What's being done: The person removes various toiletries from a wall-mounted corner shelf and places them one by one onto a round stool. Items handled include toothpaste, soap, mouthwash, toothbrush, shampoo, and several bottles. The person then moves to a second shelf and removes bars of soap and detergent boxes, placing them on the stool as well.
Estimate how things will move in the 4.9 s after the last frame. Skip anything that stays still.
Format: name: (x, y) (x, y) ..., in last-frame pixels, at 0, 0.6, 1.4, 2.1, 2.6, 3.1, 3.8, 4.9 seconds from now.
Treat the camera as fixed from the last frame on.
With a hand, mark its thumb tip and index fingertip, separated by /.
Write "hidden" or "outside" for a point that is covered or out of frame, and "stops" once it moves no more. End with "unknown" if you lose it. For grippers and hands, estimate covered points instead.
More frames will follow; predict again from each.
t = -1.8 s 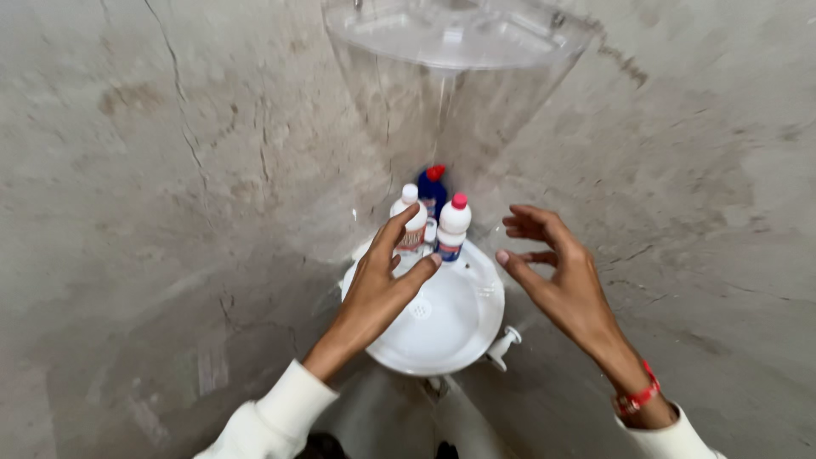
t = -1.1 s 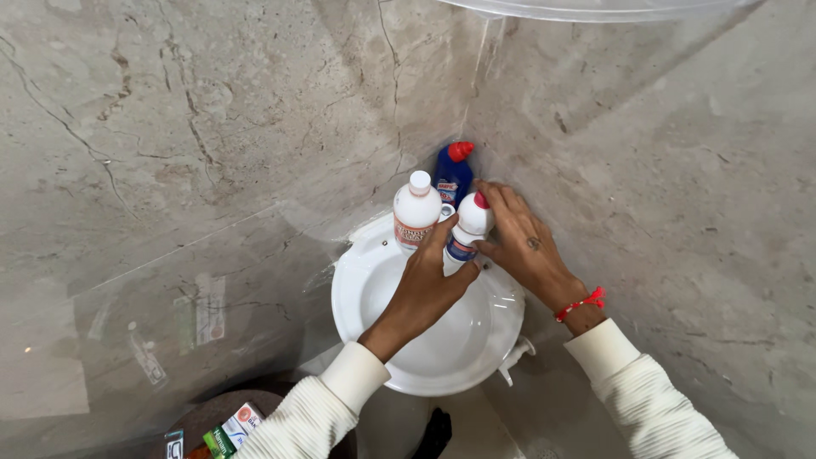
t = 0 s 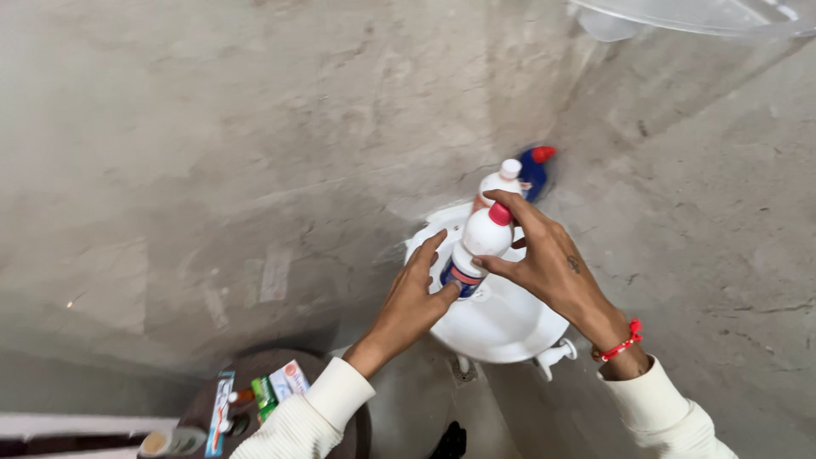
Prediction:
white bottle with pink cap and blue label: (478, 251) (232, 349) outside outside outside outside stops
white bottle with white cap and orange label: (498, 189) (498, 189) (498, 189) (498, 189) (498, 189) (498, 189) (498, 189) (515, 209)
left hand: (459, 287)/(445, 231) (243, 406)/(201, 345) outside outside outside outside (198, 451)/(101, 289) (509, 249)/(497, 188)
right hand: (476, 260)/(486, 194) (131, 387)/(141, 284) outside outside outside outside (230, 405)/(266, 284) (515, 228)/(541, 175)

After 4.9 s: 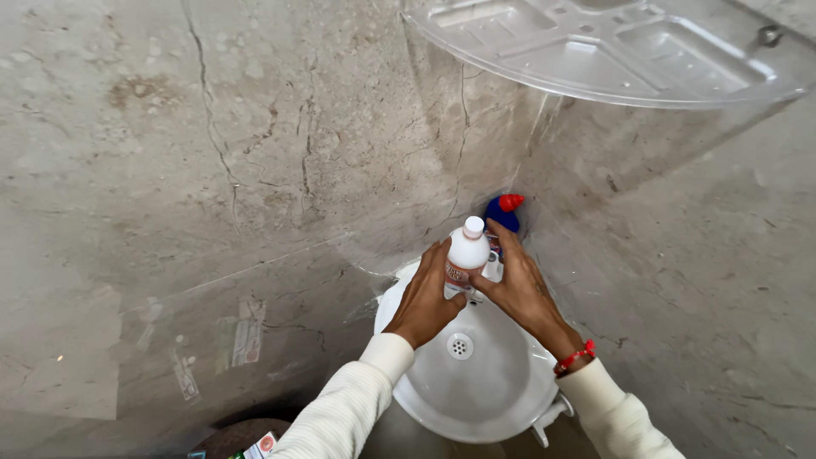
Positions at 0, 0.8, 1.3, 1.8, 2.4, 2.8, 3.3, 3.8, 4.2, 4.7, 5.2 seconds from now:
white bottle with white cap and orange label: (465, 258) (464, 259) (442, 280) (328, 338) outside outside outside outside outside stops
left hand: (464, 299)/(448, 236) (451, 299)/(447, 243) (420, 321)/(427, 260) (306, 383)/(311, 313) outside outside outside outside outside outside outside/(105, 409)
right hand: (468, 278)/(490, 220) (453, 276)/(470, 236) (435, 299)/(452, 251) (327, 356)/(336, 291) outside outside outside outside outside outside outside/(208, 439)

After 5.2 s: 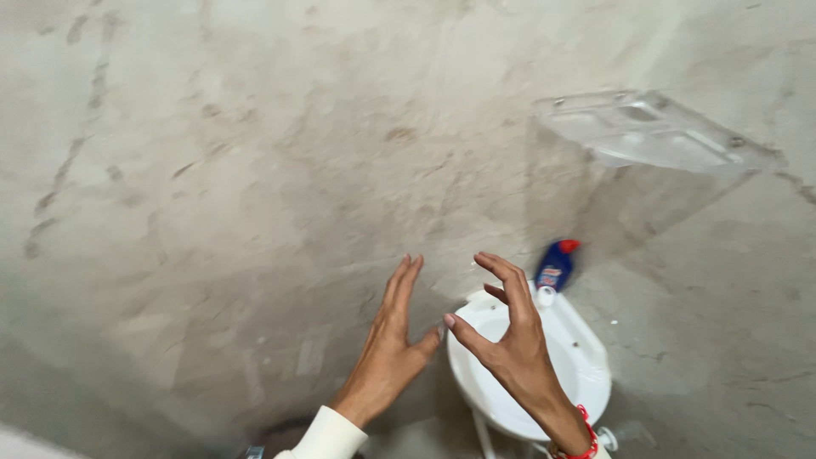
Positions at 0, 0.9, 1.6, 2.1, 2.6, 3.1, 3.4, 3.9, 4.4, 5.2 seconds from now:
blue toilet cleaner bottle with red cap: (556, 266) (564, 267) (554, 284) (567, 268) (476, 323) (357, 445) outside outside outside hidden
left hand: (440, 334)/(418, 257) (573, 294)/(566, 248) (555, 300)/(546, 259) (543, 307)/(531, 264) (463, 370)/(446, 315) outside outside outside outside outside/(234, 390)
right hand: (450, 319)/(478, 256) (580, 267)/(580, 241) (569, 269)/(558, 258) (582, 252)/(572, 236) (487, 306)/(476, 289) (353, 437)/(338, 426) outside outside outside (293, 440)/(287, 363)

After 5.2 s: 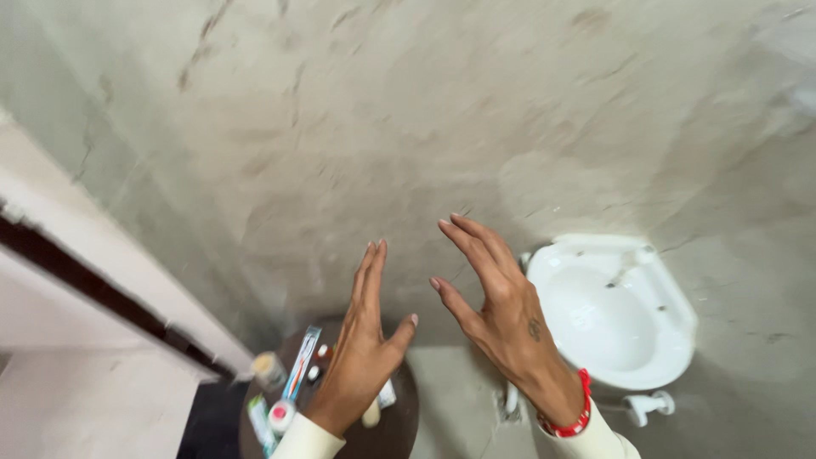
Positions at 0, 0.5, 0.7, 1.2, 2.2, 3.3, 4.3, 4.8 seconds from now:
left hand: (414, 322)/(379, 241) (789, 283)/outside outside outside outside unknown
right hand: (437, 285)/(444, 222) outside outside outside outside unknown

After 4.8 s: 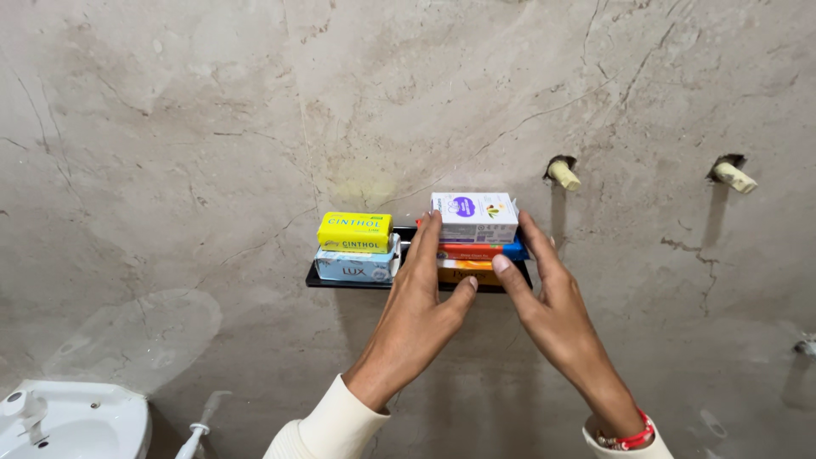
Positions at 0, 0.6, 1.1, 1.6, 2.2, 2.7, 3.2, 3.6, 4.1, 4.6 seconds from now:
white and purple baby soap box: (473, 215) (461, 217) (217, 291) outside outside outside outside outside hidden hidden
left hand: (471, 282)/(431, 211) (429, 299)/(416, 213) (213, 390)/(166, 301) outside outside outside outside outside outside (13, 395)/outside
right hand: (498, 260)/(523, 214) (490, 279)/(508, 221) (277, 348)/(293, 269) outside outside outside outside outside outside (11, 403)/(17, 292)

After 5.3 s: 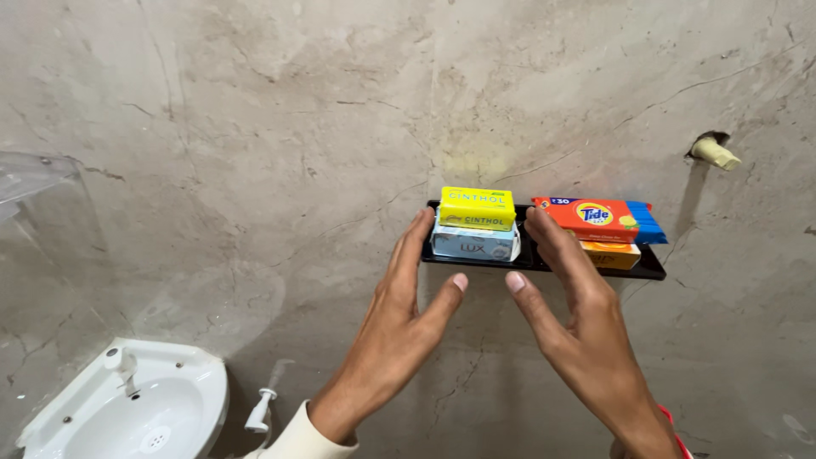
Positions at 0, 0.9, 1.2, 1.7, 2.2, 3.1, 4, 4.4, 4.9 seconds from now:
yellow Cinthol soap bar: (477, 208) (472, 220) (477, 214) (443, 202) (242, 294) outside outside outside outside
left hand: (461, 283)/(425, 210) (497, 267)/(462, 206) (496, 266)/(466, 203) (448, 284)/(420, 206) (194, 424)/(115, 351) outside outside outside outside
right hand: (512, 281)/(537, 212) (513, 267)/(531, 216) (513, 269)/(534, 216) (476, 279)/(494, 214) (221, 397)/(211, 317) outside outside outside outside

